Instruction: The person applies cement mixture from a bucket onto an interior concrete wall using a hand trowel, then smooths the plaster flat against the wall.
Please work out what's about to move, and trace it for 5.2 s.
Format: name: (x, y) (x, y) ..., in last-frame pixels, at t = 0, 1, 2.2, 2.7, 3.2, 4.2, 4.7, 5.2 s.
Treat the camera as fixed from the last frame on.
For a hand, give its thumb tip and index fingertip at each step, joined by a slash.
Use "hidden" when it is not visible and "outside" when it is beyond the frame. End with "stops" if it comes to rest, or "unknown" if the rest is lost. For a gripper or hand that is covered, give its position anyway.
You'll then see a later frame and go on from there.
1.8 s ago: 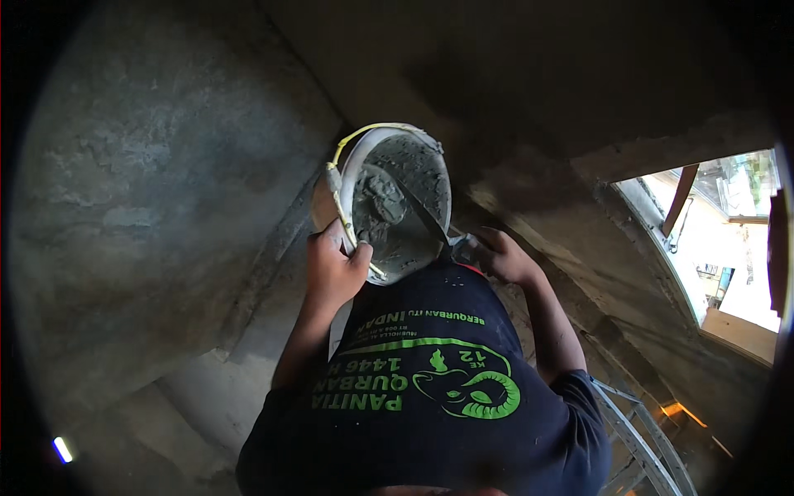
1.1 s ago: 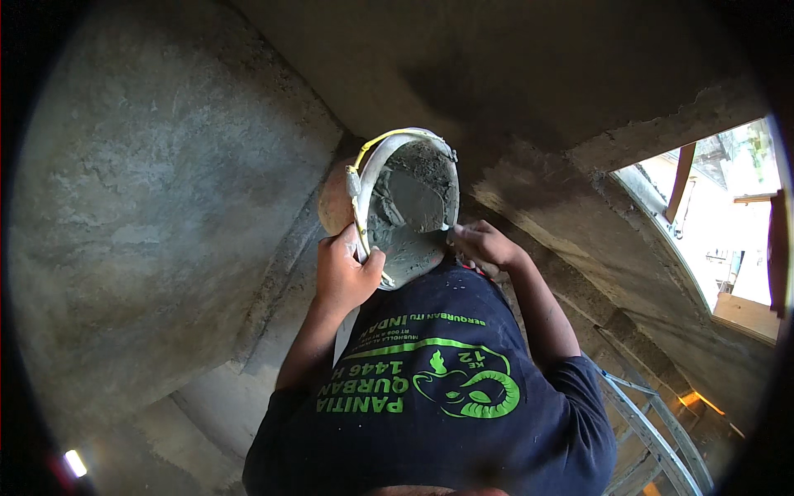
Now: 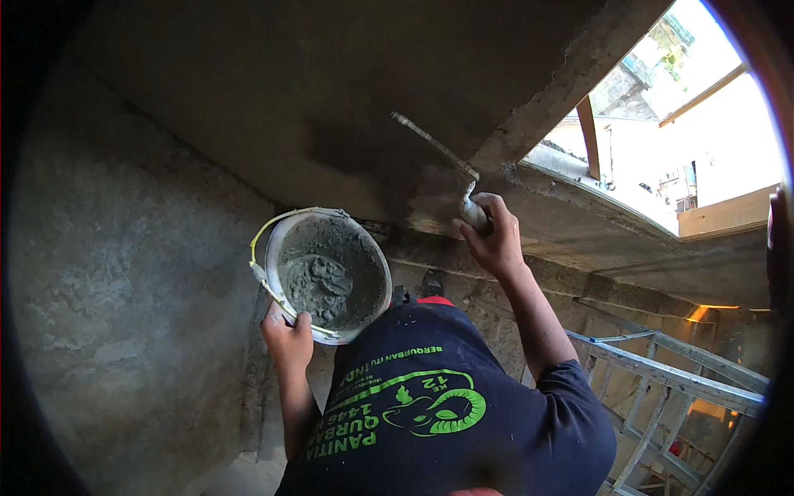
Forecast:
metal hand trowel: (457, 164) (447, 158) (471, 162) (482, 183) (438, 178) (377, 277) (350, 275) (356, 272)
right hand: (460, 224)/(474, 201) (461, 196)/(468, 180) (481, 202)/(487, 184) (503, 218)/(504, 207) (458, 205)/(461, 194) (419, 285)/(416, 277) (385, 278)/(387, 274) (395, 292)/(385, 282)

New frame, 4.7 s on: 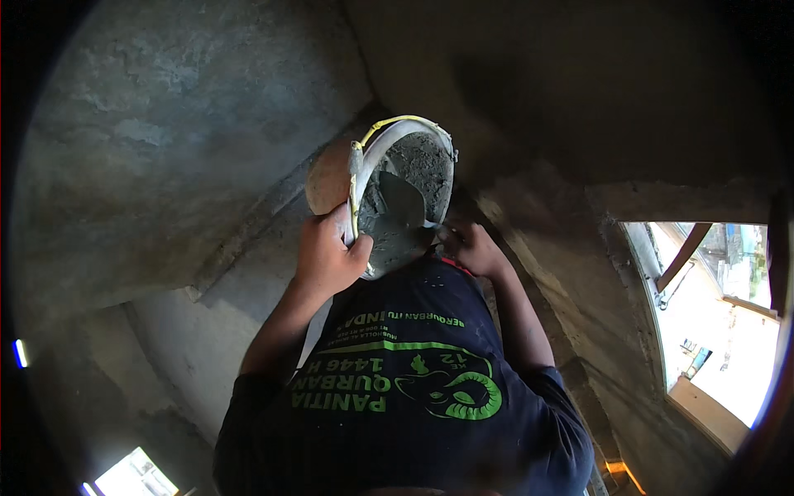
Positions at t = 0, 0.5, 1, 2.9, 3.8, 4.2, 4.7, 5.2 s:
metal hand trowel: (412, 211) (422, 213) (441, 205) (565, 146) (529, 160) (584, 128) (602, 116) (601, 142)
left hand: (360, 234)/(358, 217) (358, 232)/(358, 216) (362, 221)/(362, 201) (352, 212)/(352, 199) (348, 216)/(348, 202) stops
right hand: (443, 237)/(445, 234) (445, 257)/(441, 241) (459, 252)/(468, 235) (551, 193)/(563, 181) (528, 187)/(539, 188) (564, 162)/(578, 160) (586, 161)/(596, 159) (579, 188)/(591, 180)

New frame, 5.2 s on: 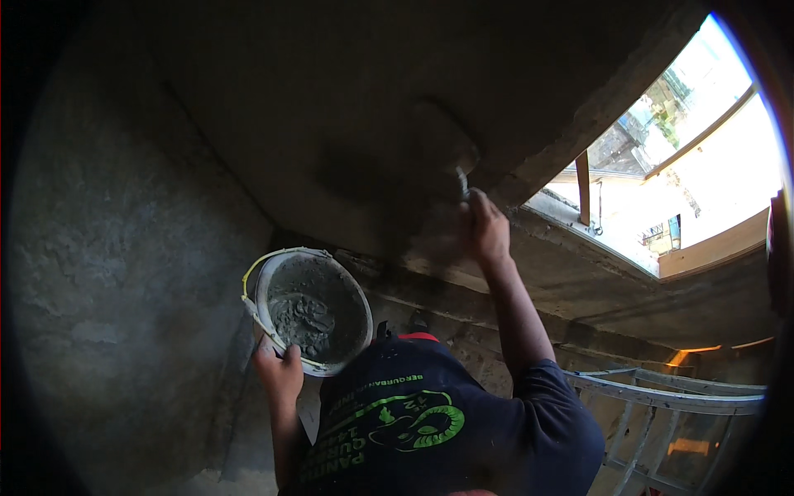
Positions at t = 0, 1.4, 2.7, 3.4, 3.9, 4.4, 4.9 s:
metal hand trowel: (455, 157) (480, 154) (442, 199) (506, 157) (455, 185) (425, 198) (424, 207)
right hand: (459, 208)/(466, 193) (485, 186)/(493, 179) (454, 237)/(460, 226) (498, 210)/(501, 198) (470, 233)/(474, 221) (451, 234)/(456, 221) (439, 238)/(449, 233)

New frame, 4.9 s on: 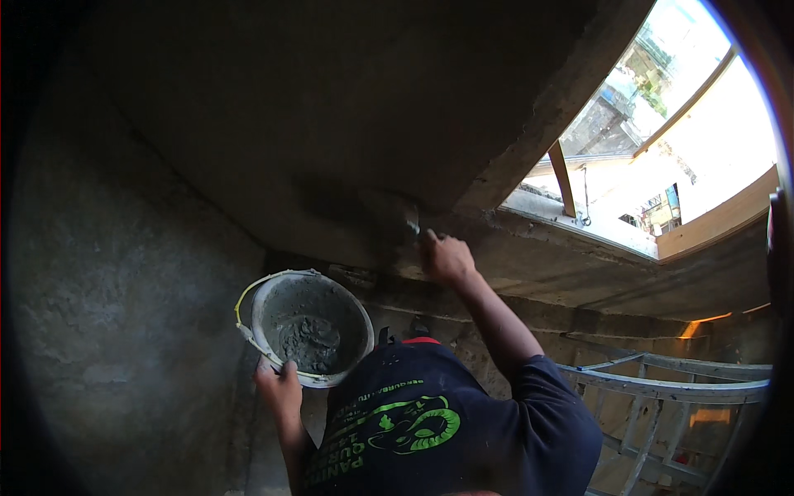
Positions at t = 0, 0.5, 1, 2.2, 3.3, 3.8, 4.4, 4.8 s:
metal hand trowel: (404, 218) (460, 159) (404, 269) (377, 321) (446, 295) (392, 286) (406, 301) (393, 324)
right hand: (421, 247)/(431, 240) (462, 201)/(468, 190) (422, 293)/(428, 283) (416, 331)/(414, 314) (464, 325)/(466, 315) (443, 289)/(424, 277) (452, 287)/(432, 282) (434, 331)/(423, 317)

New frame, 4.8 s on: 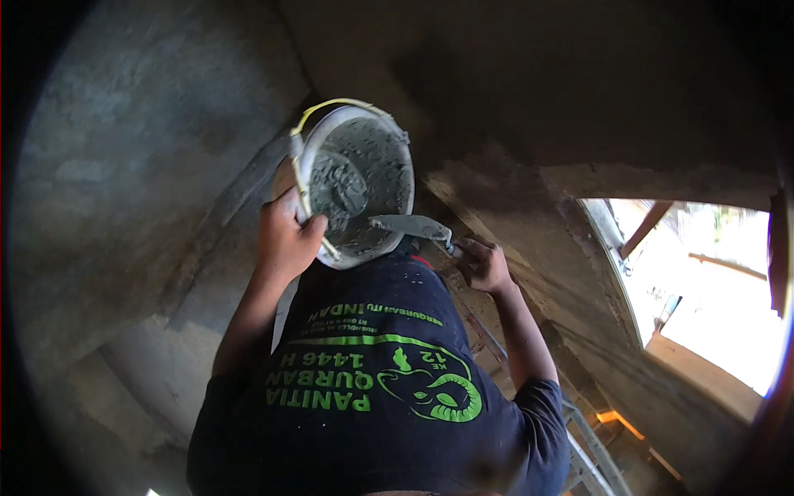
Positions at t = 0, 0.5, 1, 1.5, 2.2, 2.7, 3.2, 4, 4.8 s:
metal hand trowel: (424, 231) (494, 199) (504, 230) (510, 201) (412, 222) (398, 204) (398, 202) (595, 172) (651, 155)
left hand: (317, 215)/(317, 197) (310, 212)/(309, 190) (304, 219)/(305, 189) (303, 214)/(303, 190) (316, 216)/(315, 199) (328, 220)/(325, 206) (327, 213)/(326, 197) (320, 216)/(324, 192) (316, 219)/(319, 198)
right hand: (458, 262)/(458, 242) (497, 239)/(509, 230) (494, 256)/(507, 251) (506, 232)/(516, 223) (450, 258)/(457, 236) (433, 229)/(432, 218) (427, 253)/(423, 240) (553, 239)/(576, 225) (613, 215)/(629, 204)

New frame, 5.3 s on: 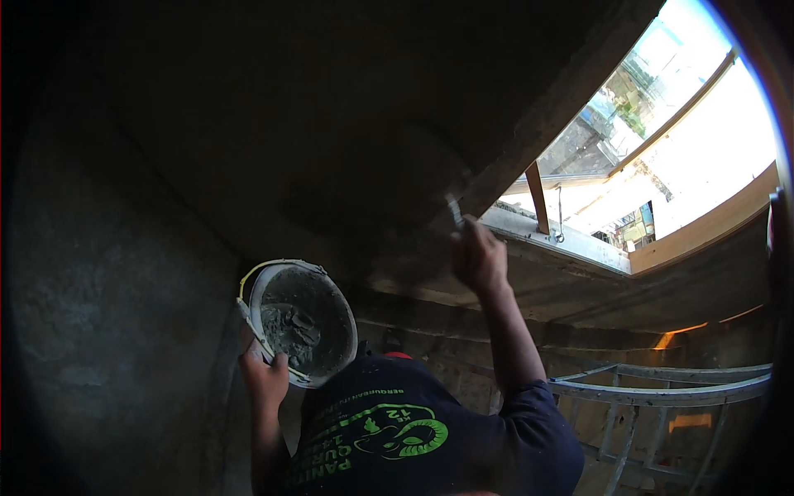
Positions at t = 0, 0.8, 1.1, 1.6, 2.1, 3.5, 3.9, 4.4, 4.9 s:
metal hand trowel: (445, 184) (427, 220) (452, 206) (468, 217) (431, 245) (394, 223) (389, 212) (476, 164) (484, 165)
right hand: (451, 238)/(460, 221) (449, 253)/(451, 240) (462, 250)/(467, 237) (486, 251)/(489, 238) (450, 268)/(451, 258) (413, 251)/(421, 242) (399, 241)/(409, 231) (478, 213)/(486, 198) (484, 221)/(496, 204)

